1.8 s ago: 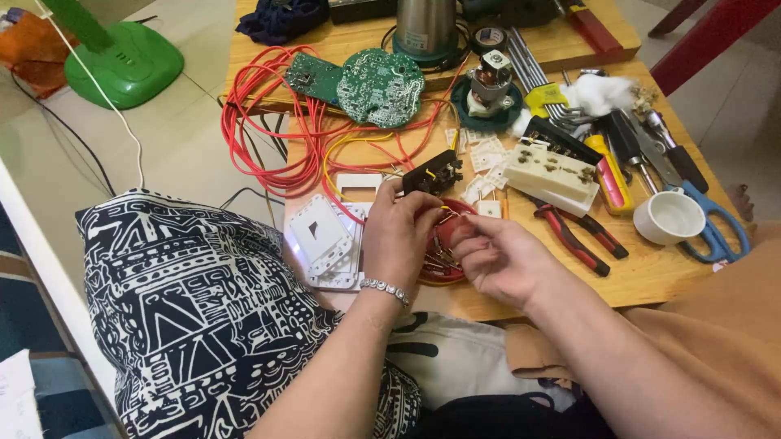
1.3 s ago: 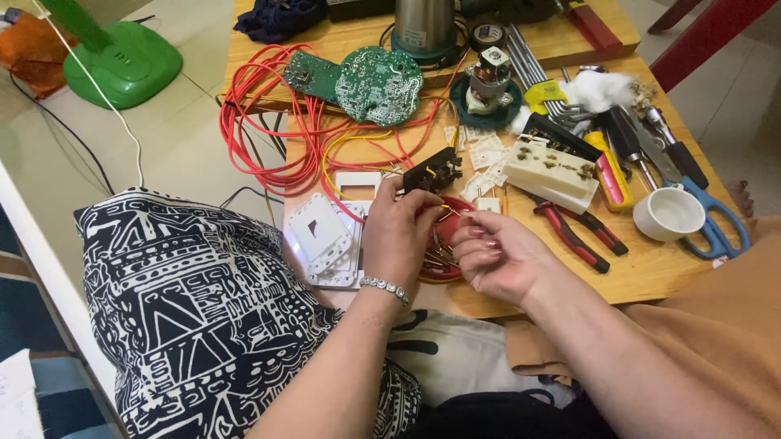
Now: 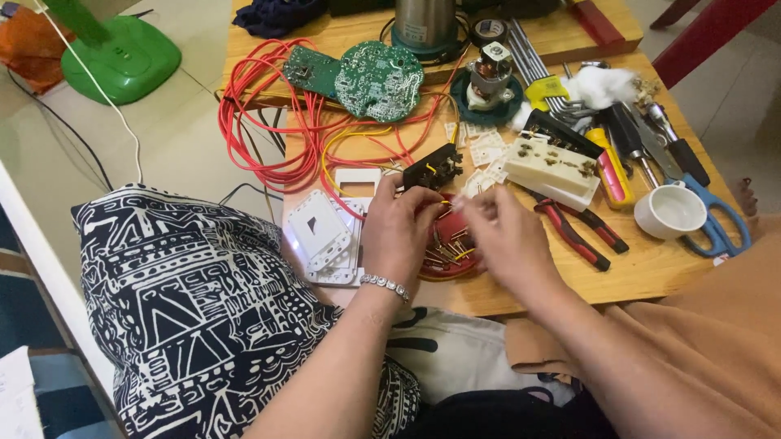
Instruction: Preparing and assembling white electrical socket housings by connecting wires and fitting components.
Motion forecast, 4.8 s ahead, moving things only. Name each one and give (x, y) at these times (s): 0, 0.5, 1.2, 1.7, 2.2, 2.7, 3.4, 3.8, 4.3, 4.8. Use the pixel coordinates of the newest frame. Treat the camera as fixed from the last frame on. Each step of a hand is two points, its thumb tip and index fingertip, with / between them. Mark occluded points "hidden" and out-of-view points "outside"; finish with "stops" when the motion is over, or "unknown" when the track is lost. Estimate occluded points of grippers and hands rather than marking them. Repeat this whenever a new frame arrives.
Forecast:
black socket block: (433, 168) (431, 167) (431, 168) (431, 170) (430, 169) (433, 172) (439, 168) (451, 170) (457, 176) (462, 184)
short yellow wire: (447, 201) (447, 201) (444, 202) (449, 205) (448, 203) (454, 194) (452, 194) (462, 195) (470, 192) (474, 192)
left hand: (439, 208)/(439, 203) (439, 207)/(439, 202) (439, 209)/(438, 205) (440, 208)/(439, 202) (439, 207)/(438, 201) (424, 202)/(411, 137) (419, 186)/(411, 165) (432, 183)/(427, 162) (439, 189)/(437, 166) (448, 188)/(452, 164)
right hand: (452, 211)/(468, 215) (466, 207)/(468, 212) (488, 194)/(476, 204) (468, 215)/(463, 211) (463, 214)/(468, 200) (477, 199)/(470, 193) (474, 205)/(467, 199) (481, 195)/(472, 192) (491, 191)/(481, 189) (494, 189)/(487, 185)

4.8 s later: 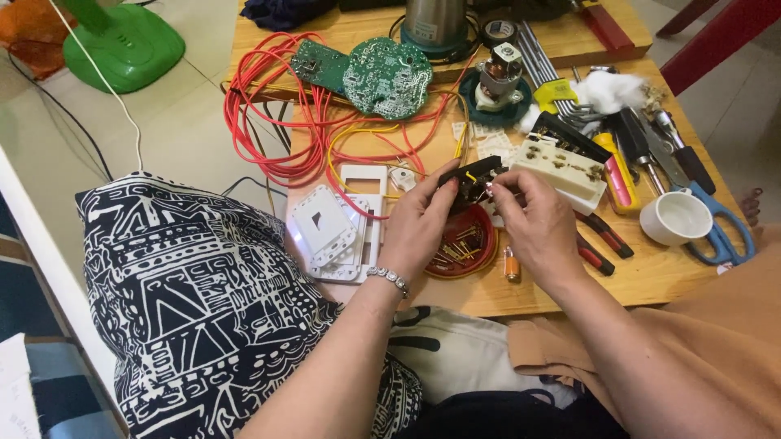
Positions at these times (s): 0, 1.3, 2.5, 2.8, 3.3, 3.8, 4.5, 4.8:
short yellow wire: (482, 191) (478, 195) (470, 198) (469, 198) (472, 194) (472, 196) (462, 201) (460, 201)
left hand: (456, 186)/(461, 162) (442, 181)/(455, 178) (439, 182)/(450, 179) (448, 180)/(459, 178) (438, 177)/(445, 175) (442, 180)/(449, 176) (425, 179)/(441, 196) (425, 178)/(442, 188)
right hand: (502, 189)/(495, 185) (489, 196)/(493, 192) (481, 205)/(483, 190) (484, 201)/(483, 192) (490, 196)/(484, 180) (486, 196)/(486, 189) (471, 206)/(472, 200) (468, 208)/(469, 204)

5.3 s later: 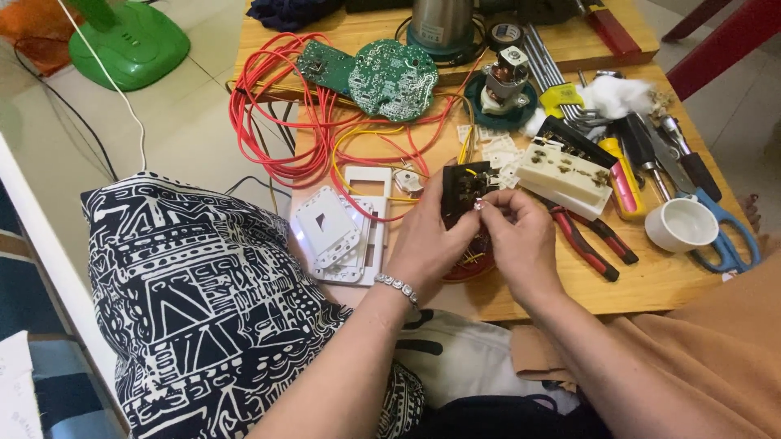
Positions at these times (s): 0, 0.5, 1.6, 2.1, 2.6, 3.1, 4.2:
left hand: (477, 218)/(453, 163) (441, 215)/(448, 176) stops

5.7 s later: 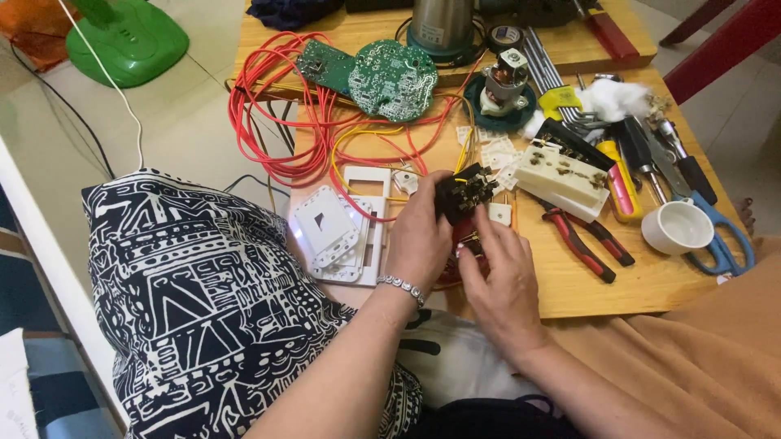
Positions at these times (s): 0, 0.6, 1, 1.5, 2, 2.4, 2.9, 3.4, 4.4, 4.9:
left hand: (442, 218)/(449, 170) (442, 216)/(447, 171) (440, 216)/(447, 172) (438, 214)/(443, 170) (436, 214)/(441, 172) (432, 207)/(438, 165) (479, 216)/(430, 167) (464, 207)/(429, 172) (453, 207)/(429, 164) (456, 209)/(428, 162)
right hand: (465, 247)/(479, 203) (482, 196)/(486, 189) (477, 197)/(486, 190) (498, 191)/(497, 167) (489, 215)/(460, 160) (484, 211)/(469, 162) (480, 214)/(467, 176) (474, 215)/(468, 178) stops

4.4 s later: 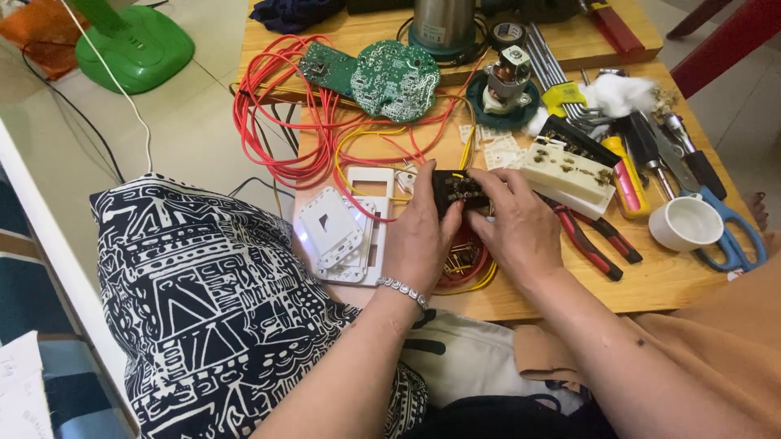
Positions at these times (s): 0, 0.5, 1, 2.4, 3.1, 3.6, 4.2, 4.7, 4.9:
black socket block: (460, 191) (460, 191) (459, 193) (459, 193) (459, 192) (456, 185) (451, 182) (436, 183) (433, 183)
left hand: (455, 207)/(430, 165) (458, 210)/(430, 163) (465, 209)/(430, 165) (466, 212)/(428, 162) (455, 202)/(422, 164) (451, 193)/(420, 151) (449, 193)/(423, 149) (434, 189)/(402, 157) (444, 195)/(410, 168)
right hand: (475, 218)/(472, 176) (473, 218)/(474, 179) (471, 214)/(473, 177) (472, 215)/(473, 178) (476, 222)/(474, 178) (469, 212)/(472, 171) (467, 209)/(476, 164) (501, 209)/(522, 213) (513, 219)/(524, 220)

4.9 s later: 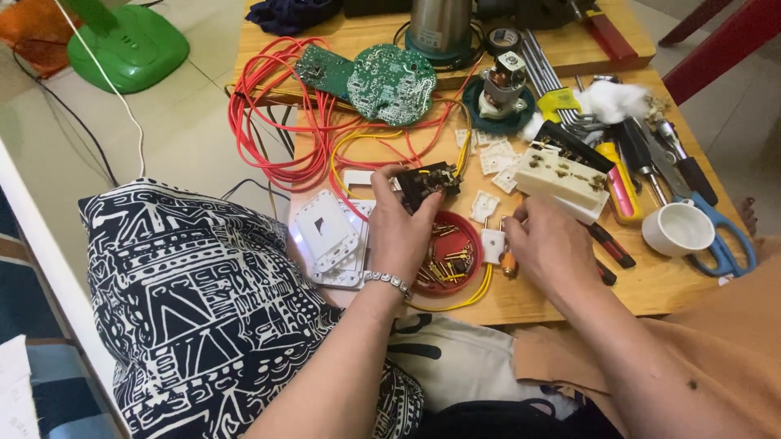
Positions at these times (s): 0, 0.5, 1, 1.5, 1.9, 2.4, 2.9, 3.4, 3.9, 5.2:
black socket block: (427, 185) (433, 186) (435, 183) (435, 184) (438, 187) (438, 187) (439, 186) (442, 187) (444, 185) (444, 195)
orange tester screwdriver: (509, 254) (514, 239) (508, 216) (495, 228) (515, 243) (491, 220) (480, 223) (487, 221) (483, 217) (479, 213)
left hand: (438, 198)/(403, 170) (442, 214)/(415, 172) (437, 210)/(422, 164) (441, 209)/(425, 169) (441, 216)/(430, 169) (440, 211)/(429, 169) (438, 213)/(433, 171) (441, 215)/(438, 175) (442, 214)/(439, 174) (436, 205)/(429, 174)
right hand: (506, 222)/(518, 223) (519, 232)/(531, 238) (514, 230)/(525, 220) (512, 242)/(502, 228) (513, 228)/(502, 246) (505, 227)/(494, 231) (501, 233)/(492, 236) (506, 215)/(511, 248) (506, 229)/(509, 232) (505, 228)/(508, 238)

